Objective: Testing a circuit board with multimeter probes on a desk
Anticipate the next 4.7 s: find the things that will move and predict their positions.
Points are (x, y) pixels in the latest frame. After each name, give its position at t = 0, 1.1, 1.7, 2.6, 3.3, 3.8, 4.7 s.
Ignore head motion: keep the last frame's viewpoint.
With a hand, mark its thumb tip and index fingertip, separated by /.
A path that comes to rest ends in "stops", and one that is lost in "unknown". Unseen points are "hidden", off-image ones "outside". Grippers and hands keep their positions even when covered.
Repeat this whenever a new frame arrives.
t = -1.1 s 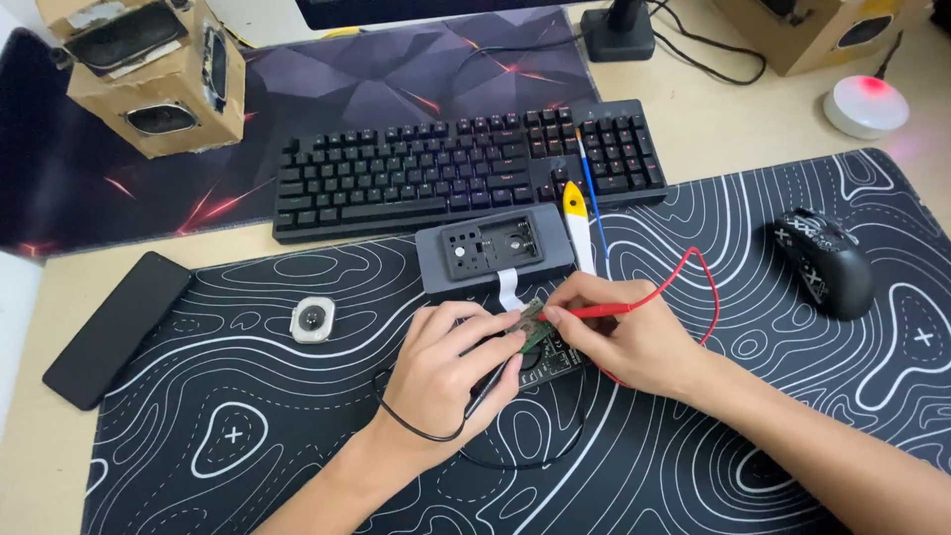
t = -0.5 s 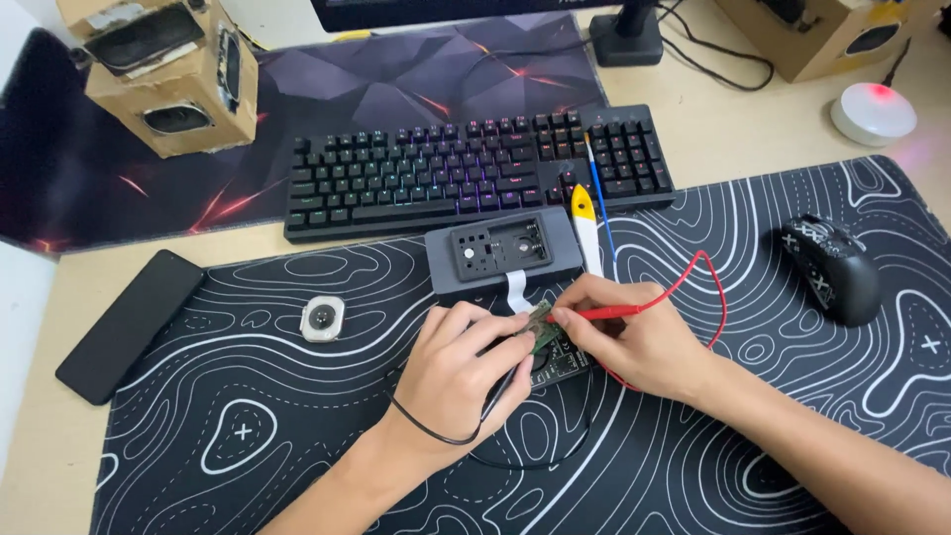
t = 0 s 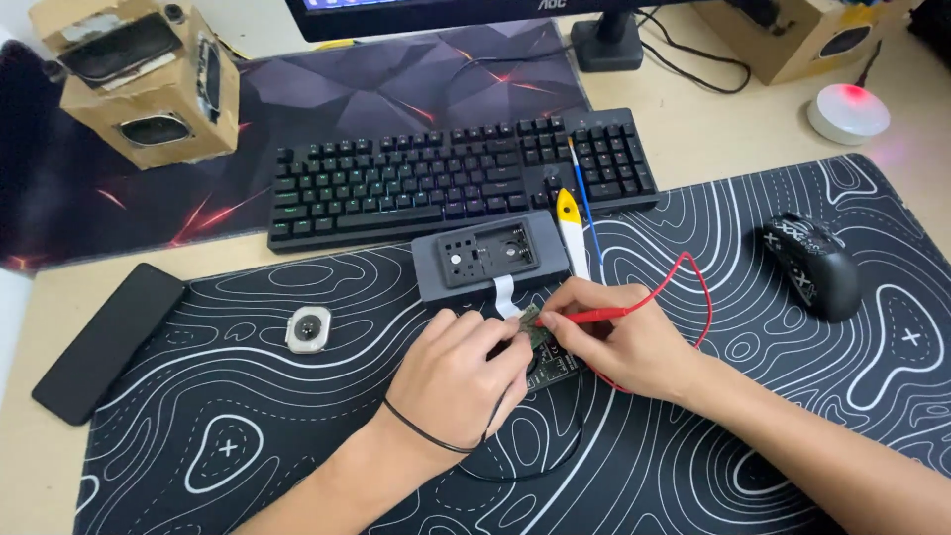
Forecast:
left hand: (520, 353)/(521, 342) (518, 356)/(507, 363) (517, 356)/(505, 361) (517, 360)/(501, 371) (516, 360)/(499, 368) (516, 360)/(498, 369) (506, 365)/(513, 360)

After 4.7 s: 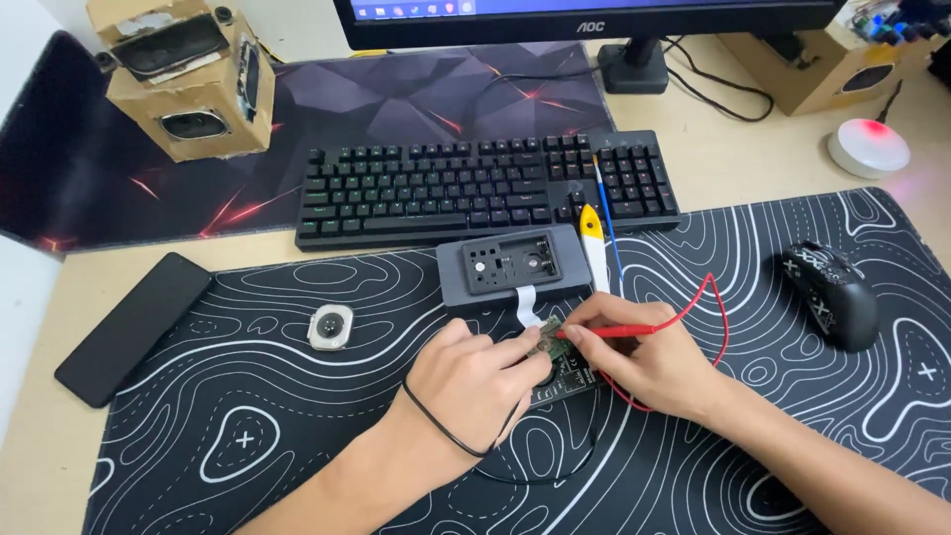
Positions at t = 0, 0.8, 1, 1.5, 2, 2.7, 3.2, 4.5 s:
black multimeter probe: (516, 403) (516, 398) (515, 399) (515, 398) (508, 396) (489, 378) (498, 392) (508, 397)
left hand: (525, 375)/(533, 371) (544, 367)/(540, 351) (542, 372)/(532, 370) (539, 368)/(535, 356) (537, 370)/(530, 367) (526, 368)/(535, 350) (533, 364)/(531, 354) (534, 362)/(519, 367)

